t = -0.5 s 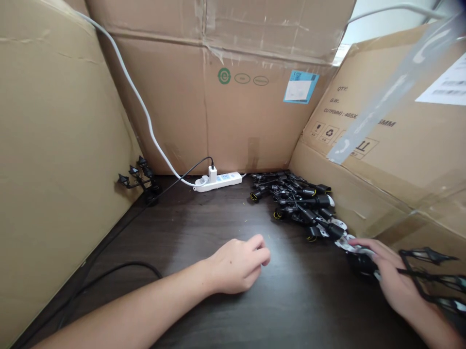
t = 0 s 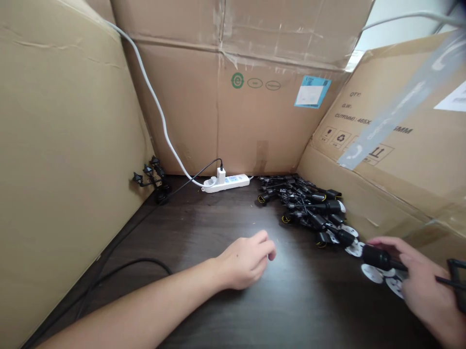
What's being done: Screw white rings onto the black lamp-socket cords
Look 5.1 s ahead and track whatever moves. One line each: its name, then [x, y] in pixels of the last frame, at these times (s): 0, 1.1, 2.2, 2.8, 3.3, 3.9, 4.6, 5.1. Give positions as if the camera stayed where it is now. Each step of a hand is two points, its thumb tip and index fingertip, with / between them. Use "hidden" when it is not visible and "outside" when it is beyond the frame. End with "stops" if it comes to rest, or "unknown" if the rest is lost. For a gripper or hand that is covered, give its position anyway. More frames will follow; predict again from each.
black lamp socket with stem and lantern arms: [404, 268] [266, 212] [263, 218] stops
white plastic ring: [355, 249] hidden [239, 206] [241, 209] [246, 212] [248, 215] stops
right hand: [379, 251]/[364, 247] [269, 201]/[260, 206] [243, 212]/[243, 203] [244, 211]/[243, 206] [247, 210]/[250, 215] [255, 206]/[251, 220] stops

